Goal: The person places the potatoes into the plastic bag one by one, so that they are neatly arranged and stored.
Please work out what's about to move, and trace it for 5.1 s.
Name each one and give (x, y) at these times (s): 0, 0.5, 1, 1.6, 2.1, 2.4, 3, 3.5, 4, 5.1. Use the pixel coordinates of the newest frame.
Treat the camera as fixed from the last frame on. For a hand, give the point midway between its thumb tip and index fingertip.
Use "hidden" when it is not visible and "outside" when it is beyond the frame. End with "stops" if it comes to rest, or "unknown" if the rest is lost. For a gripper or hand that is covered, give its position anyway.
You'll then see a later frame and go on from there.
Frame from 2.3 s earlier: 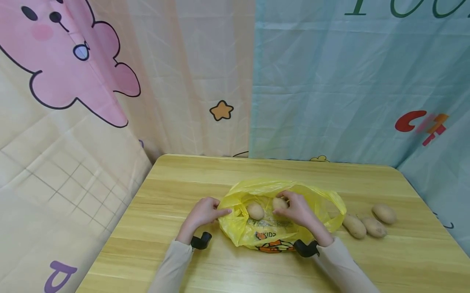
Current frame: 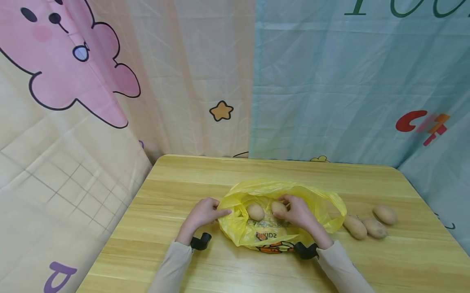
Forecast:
right hand: (275, 208) (278, 207) (281, 205) (288, 199) (303, 190) (314, 186) (334, 180) (352, 179) (368, 184) (380, 197)

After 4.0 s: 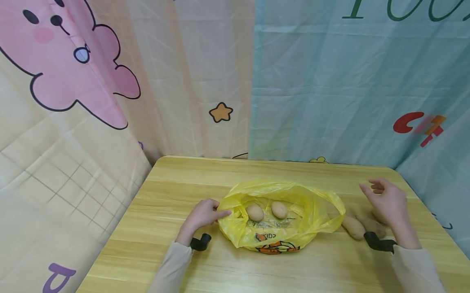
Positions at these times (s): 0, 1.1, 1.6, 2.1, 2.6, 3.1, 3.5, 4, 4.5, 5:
right hand: (366, 184) (378, 198) (382, 200) (382, 205) (382, 206) stops

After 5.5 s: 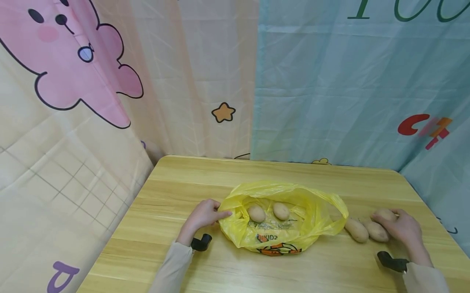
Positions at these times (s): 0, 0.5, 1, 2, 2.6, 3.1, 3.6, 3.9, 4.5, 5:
light brown potato: (386, 217) (387, 216) (385, 212) (378, 202) (371, 200) (364, 200) (356, 201) (352, 201) (339, 203) (330, 204)
right hand: (386, 213) (386, 211) (385, 206) (375, 200) (367, 197) (360, 196) (351, 197) (346, 198) (333, 201) (324, 204)

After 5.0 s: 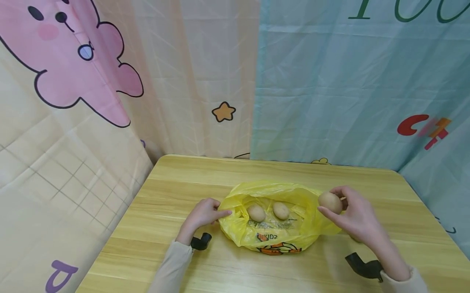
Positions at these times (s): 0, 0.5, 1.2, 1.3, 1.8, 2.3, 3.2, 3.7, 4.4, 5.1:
light brown potato: (330, 203) (323, 204) (311, 204) (309, 205) (302, 207) (299, 209) (299, 213) stops
right hand: (324, 203) (317, 204) (305, 205) (303, 206) (297, 208) (295, 211) (295, 216) stops

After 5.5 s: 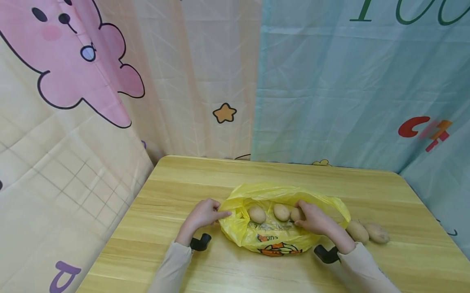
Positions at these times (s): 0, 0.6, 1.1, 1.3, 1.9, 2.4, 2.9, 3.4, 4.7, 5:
right hand: (294, 217) (293, 217) (293, 215) (294, 212) (296, 205) (305, 202) (325, 199) (346, 197) (355, 219) (354, 222)

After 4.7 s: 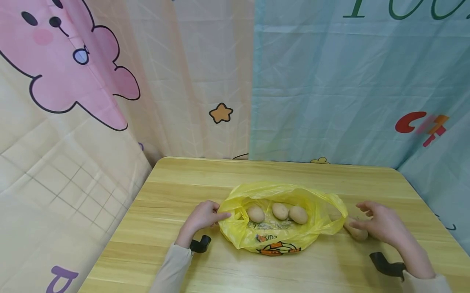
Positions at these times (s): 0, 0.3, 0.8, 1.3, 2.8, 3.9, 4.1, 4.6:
right hand: (353, 216) (353, 220) (351, 224) (350, 228) stops

